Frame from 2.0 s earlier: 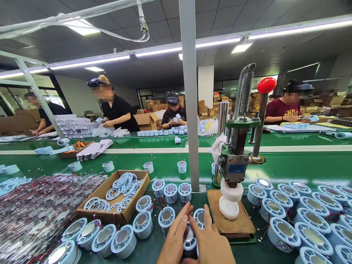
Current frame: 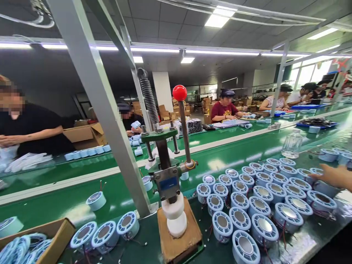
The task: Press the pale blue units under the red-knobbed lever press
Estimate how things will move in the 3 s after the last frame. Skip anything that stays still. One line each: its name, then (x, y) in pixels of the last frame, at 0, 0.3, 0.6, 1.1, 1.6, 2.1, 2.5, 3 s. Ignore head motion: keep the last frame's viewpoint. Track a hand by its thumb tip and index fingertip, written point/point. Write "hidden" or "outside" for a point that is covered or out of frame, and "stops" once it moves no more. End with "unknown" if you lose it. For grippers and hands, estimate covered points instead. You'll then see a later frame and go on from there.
pale blue round unit: (184, 175) (184, 175) (193, 196) outside outside outside outside outside

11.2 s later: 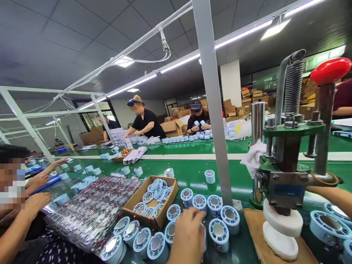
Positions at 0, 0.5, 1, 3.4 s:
pale blue slotted ring: hidden hidden (197, 226) outside

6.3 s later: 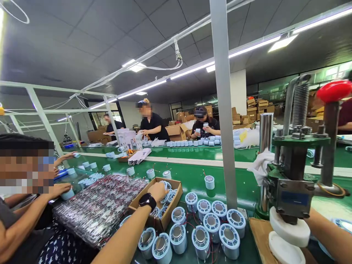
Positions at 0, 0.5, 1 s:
pale blue round unit: hidden (350, 193) outside
pale blue slotted ring: (166, 188) (179, 210) outside
left hand: (170, 189)/(167, 187) (177, 208)/(177, 202) outside

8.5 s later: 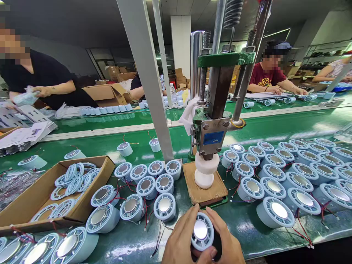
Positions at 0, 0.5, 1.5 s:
pale blue round unit: (201, 232) (198, 225) (205, 178)
left hand: (199, 250)/(199, 208) (202, 237)/(194, 203) (220, 181)/(206, 161)
right hand: (205, 242)/(205, 213) (240, 188)/(226, 153) outside/(236, 16)

